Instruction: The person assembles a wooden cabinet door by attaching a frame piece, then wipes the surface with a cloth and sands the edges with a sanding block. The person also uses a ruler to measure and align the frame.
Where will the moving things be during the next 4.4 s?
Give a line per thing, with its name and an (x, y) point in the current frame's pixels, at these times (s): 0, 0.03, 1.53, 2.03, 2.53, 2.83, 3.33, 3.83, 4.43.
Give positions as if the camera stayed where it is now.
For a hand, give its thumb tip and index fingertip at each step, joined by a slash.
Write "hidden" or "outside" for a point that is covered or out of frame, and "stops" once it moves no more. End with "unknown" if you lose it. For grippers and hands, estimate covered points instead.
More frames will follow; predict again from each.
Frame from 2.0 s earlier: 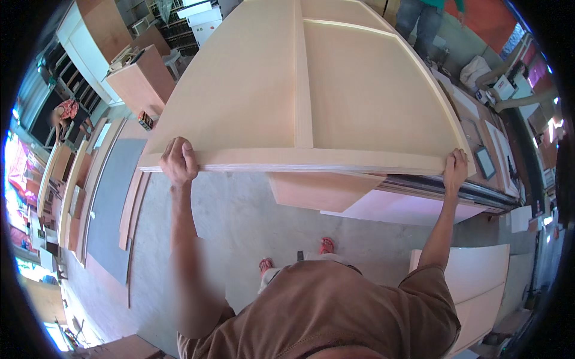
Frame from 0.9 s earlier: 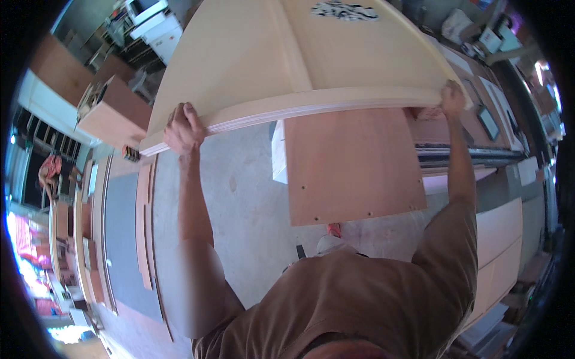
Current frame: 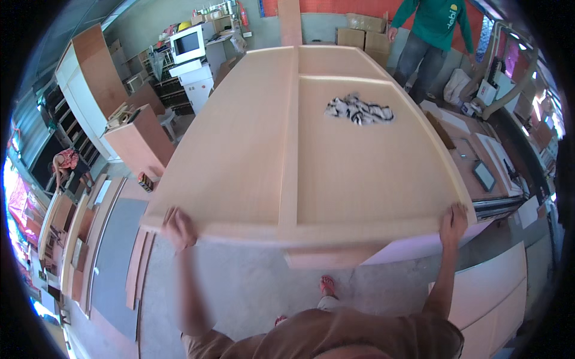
large framed wooden door panel: (292, 117) (290, 117) (300, 106) (309, 90) (311, 105) (310, 105) (304, 117) (300, 145) (302, 168)
black-and-white striped cloth: (359, 110) (359, 110) (359, 110) (359, 110) (359, 110) (359, 110) (359, 110) (349, 106) (342, 127)
left hand: (180, 211)/(186, 215) (176, 218)/(183, 223) (216, 173)/(218, 185) (229, 142)/(228, 151) (207, 176)/(208, 185) (203, 184)/(204, 196) (198, 192)/(198, 200) stops
right hand: (449, 211)/(453, 205) (451, 216)/(454, 212) (464, 173)/(460, 179) (442, 148)/(444, 149) (454, 179)/(456, 181) (451, 186)/(456, 190) (364, 131)/(365, 120) (326, 134)/(326, 131) (326, 179)/(332, 174)

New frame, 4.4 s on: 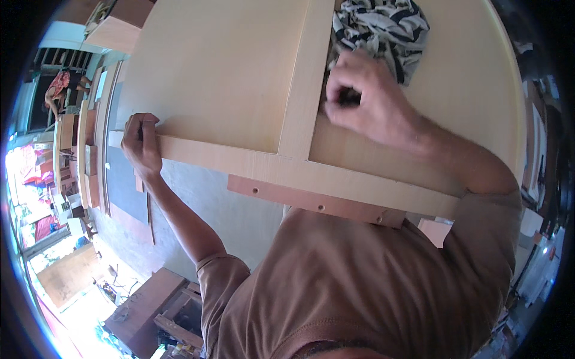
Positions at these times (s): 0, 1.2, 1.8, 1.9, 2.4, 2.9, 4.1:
large framed wooden door panel: (305, 58) (301, 65) (303, 70) (304, 65) (308, 66) (302, 64) (322, 63)
black-and-white striped cloth: (382, 32) (381, 66) (394, 81) (393, 65) (393, 66) (393, 54) outside
right hand: (331, 103)/(343, 97) (320, 107)/(327, 104) (324, 107)/(331, 103) (327, 95)/(334, 92) (320, 106)/(327, 101) (317, 92)/(322, 85) (332, 11)/(338, 9)

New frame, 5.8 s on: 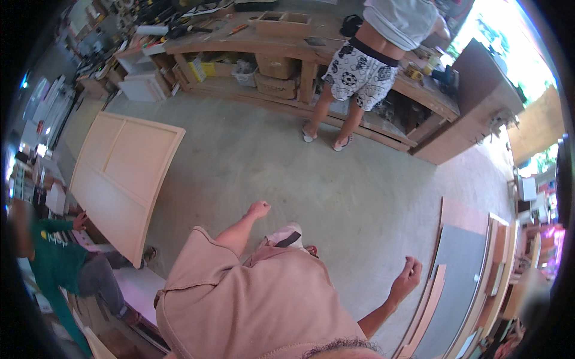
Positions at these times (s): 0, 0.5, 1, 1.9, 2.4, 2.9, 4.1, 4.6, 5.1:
left hand: (270, 208)/(267, 208) (290, 209)/(285, 210) (321, 136)/(318, 140) (325, 198)/(323, 204) (283, 186)/(283, 189) (298, 199)/(296, 202) (167, 139)/(173, 144) (175, 135)/(181, 136) (169, 138)/(172, 142)
right hand: (411, 261)/(406, 260) (375, 226)/(375, 229) (383, 242)/(380, 243) (388, 132)/(387, 134) (357, 133)/(357, 135) (326, 119)/(328, 122) (177, 93)/(181, 95) (160, 92)/(162, 92) (135, 118)/(138, 119)

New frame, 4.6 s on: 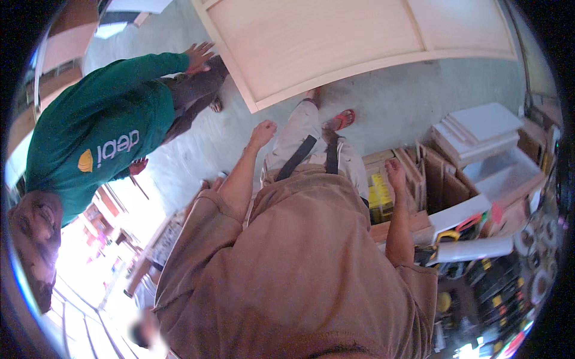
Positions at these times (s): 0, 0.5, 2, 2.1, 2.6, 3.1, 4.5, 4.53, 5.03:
left hand: (274, 124)/(273, 127) (281, 114)/(275, 111) (375, 88)/(367, 76) (378, 87)/(369, 75) (369, 87)/(366, 74) (376, 86)/(370, 70) (379, 96)/(366, 75) stops
right hand: (384, 160)/(385, 160) (385, 98)/(385, 99) (390, 79)/(386, 67) (392, 79)/(388, 67) (400, 78)/(396, 66) (411, 62)/(412, 59) (437, 50)/(422, 49) stops

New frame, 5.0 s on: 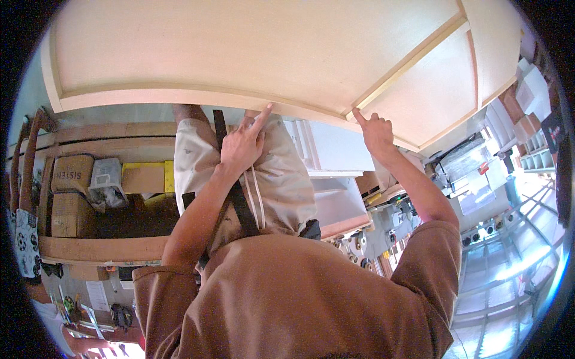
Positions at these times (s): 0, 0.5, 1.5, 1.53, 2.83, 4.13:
left hand: (262, 134)/(267, 104) (260, 133)/(269, 104) (265, 139)/(271, 110) (264, 140)/(270, 110) (70, 51)/(53, 46) unknown
right hand: (369, 128)/(355, 109) (388, 116)/(373, 94) unknown

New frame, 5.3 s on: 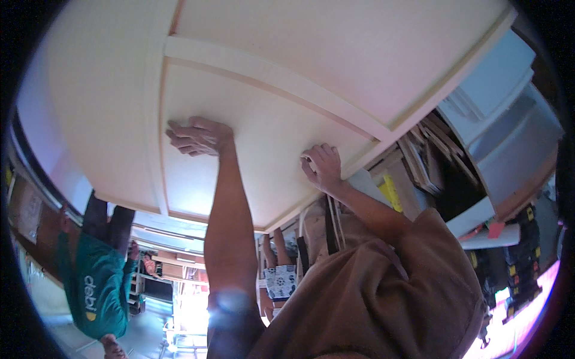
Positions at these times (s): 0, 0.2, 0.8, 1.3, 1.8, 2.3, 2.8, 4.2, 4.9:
left hand: (190, 116)/(168, 126) (190, 119)/(169, 131) (193, 118)/(172, 124) (199, 114)/(173, 118) (183, 111)/(162, 117) (272, 156)/(246, 152) (326, 190)/(316, 180) (352, 155)/(345, 155) unknown
right hand: (304, 161)/(305, 156) (282, 149)/(282, 144) (201, 55)/(200, 25) outside (213, 80)/(199, 43) (345, 124)/(343, 107) (363, 103)/(371, 51) (477, 129)/(473, 125) (507, 110)/(501, 108)

